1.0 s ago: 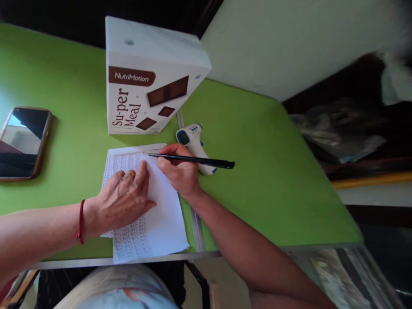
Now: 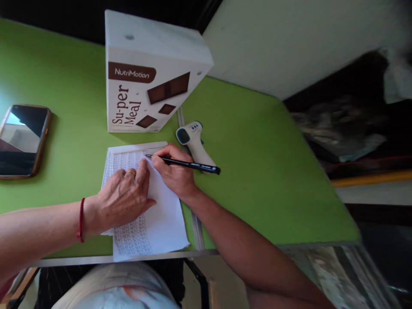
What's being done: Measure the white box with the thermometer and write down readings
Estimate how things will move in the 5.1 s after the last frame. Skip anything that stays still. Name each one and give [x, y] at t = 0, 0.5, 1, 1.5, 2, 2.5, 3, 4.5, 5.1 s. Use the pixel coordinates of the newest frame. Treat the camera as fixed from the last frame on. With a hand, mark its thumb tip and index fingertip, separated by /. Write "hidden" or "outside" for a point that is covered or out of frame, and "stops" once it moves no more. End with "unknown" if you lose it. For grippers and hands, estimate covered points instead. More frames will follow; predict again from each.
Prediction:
right hand: [153, 155]/[155, 162] [156, 154]/[158, 161] [154, 155]/[157, 161] [156, 154]/[158, 161] [156, 154]/[157, 161] [156, 154]/[157, 161] [159, 153]/[160, 160] [158, 152]/[159, 159] [160, 150]/[160, 154]

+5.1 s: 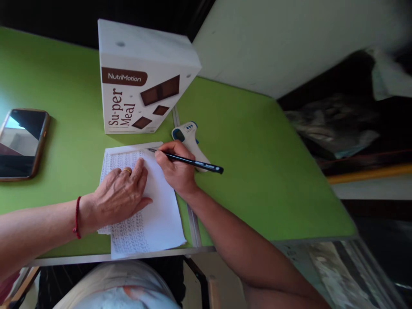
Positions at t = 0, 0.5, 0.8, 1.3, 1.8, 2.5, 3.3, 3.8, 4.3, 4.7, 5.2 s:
black pen: [185, 160] [165, 166] [160, 167] stops
white and blue infrared thermometer: [191, 142] [191, 142] [191, 142] [192, 139] [197, 159] [166, 159] [162, 159] [161, 159] [160, 158] stops
left hand: [143, 196]/[142, 170] [132, 146]/[132, 144] unknown
right hand: [157, 150]/[156, 154] [170, 152]/[152, 149] [172, 150]/[154, 147] [178, 143]/[183, 145] [162, 159]/[150, 150] [147, 159]/[141, 152] [142, 159]/[140, 158] [141, 159]/[140, 159] stops

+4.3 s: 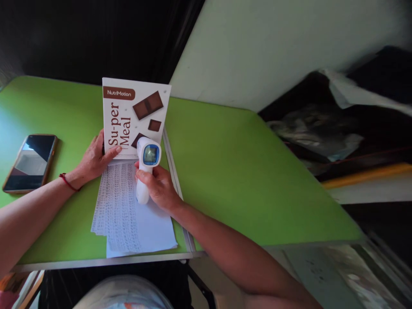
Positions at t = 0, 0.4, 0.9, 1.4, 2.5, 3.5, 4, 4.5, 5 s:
white Super Meal box: [134, 118] [133, 117] [133, 117] [133, 117] [134, 117] [123, 114] [126, 115] [135, 115] [135, 115]
black pen: [156, 178] [156, 178] [156, 178] [156, 178] [156, 178] [156, 178] [156, 178] [163, 175] [174, 170]
white and blue infrared thermometer: [146, 168] [146, 168] [146, 167] [145, 168] [145, 168] [174, 151] [174, 156] stops
left hand: [122, 147]/[118, 139] [121, 147]/[118, 139] [121, 147]/[117, 139] [121, 147]/[118, 139] [124, 147]/[116, 137] [110, 141]/[100, 127] [104, 139]/[94, 128] [104, 139]/[97, 136] [140, 212]/[136, 184]
right hand: [134, 171]/[139, 174] [133, 171]/[139, 174] [133, 171]/[137, 173] [132, 172]/[138, 174] [130, 173]/[137, 174] [167, 158]/[173, 157] [151, 171]/[150, 166] unknown

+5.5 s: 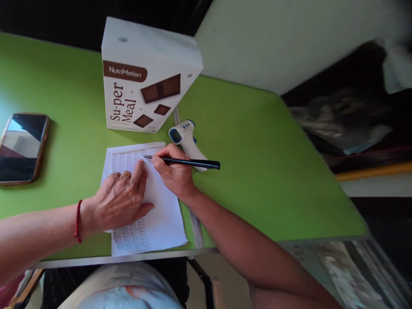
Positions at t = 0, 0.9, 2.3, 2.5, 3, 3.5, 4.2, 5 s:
right hand: [154, 156]/[156, 162] [151, 156]/[155, 163] [155, 154]/[157, 161] [154, 155]/[157, 162] [157, 155]/[159, 162] [157, 154]/[158, 161] [158, 154]/[160, 160] [162, 148]/[157, 146]

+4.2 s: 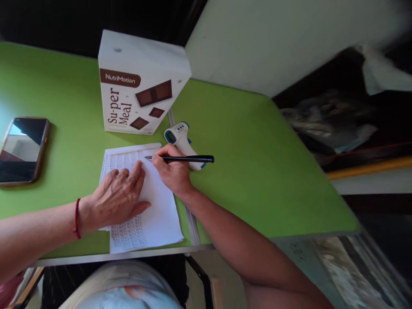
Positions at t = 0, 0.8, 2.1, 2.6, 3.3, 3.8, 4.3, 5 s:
white Super Meal box: [140, 91] [140, 91] [140, 91] [139, 89] [134, 94] [135, 98] [140, 92] [139, 91]
black pen: [180, 158] [182, 163] [160, 192] stops
white and blue infrared thermometer: [183, 142] [183, 142] [178, 139] [189, 146] [189, 146] [189, 146] [180, 138] [162, 156]
left hand: [143, 200]/[140, 172] [143, 200]/[140, 171] [102, 135]/[95, 112] [114, 141]/[105, 109] [116, 136]/[101, 112] [121, 139]/[107, 108] [122, 145]/[102, 95] [121, 142]/[103, 98]
right hand: [155, 155]/[156, 161] [158, 149]/[154, 147] [165, 144]/[164, 124] [149, 146]/[159, 114] [158, 152]/[179, 114] [162, 153]/[177, 119] [169, 147]/[179, 131] [145, 158]/[144, 155]

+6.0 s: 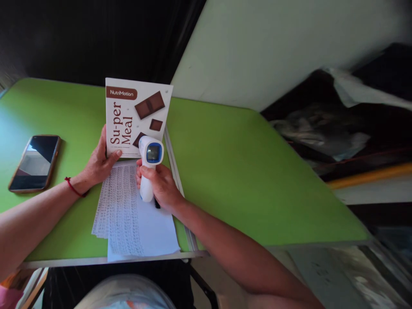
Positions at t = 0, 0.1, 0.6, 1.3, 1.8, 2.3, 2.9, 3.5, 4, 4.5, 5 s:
white Super Meal box: [136, 118] [136, 118] [137, 118] [137, 118] [137, 118] [137, 117] [137, 117] [138, 119] [128, 116] [130, 120] [131, 124]
white and blue infrared thermometer: [149, 167] [149, 167] [149, 167] [149, 167] [147, 167] [147, 167] [147, 167] [154, 166] [176, 151] [174, 151] [173, 147]
left hand: [123, 154]/[117, 128] [123, 154]/[117, 128] [123, 154]/[117, 126] [122, 153]/[116, 123] [122, 154]/[113, 122] [122, 155]/[110, 122] [123, 155]/[113, 124] [124, 154]/[114, 123] [118, 151]/[106, 121] [114, 153]/[105, 124] [113, 152]/[106, 129]
right hand: [136, 166]/[138, 166] [136, 167]/[138, 167] [137, 167]/[138, 167] [137, 167]/[138, 167] [136, 169]/[138, 170] [135, 169]/[138, 173] [136, 169]/[140, 173] [140, 166]/[145, 169] [168, 157]/[174, 157] [167, 158]/[174, 157] [157, 166]/[163, 166]

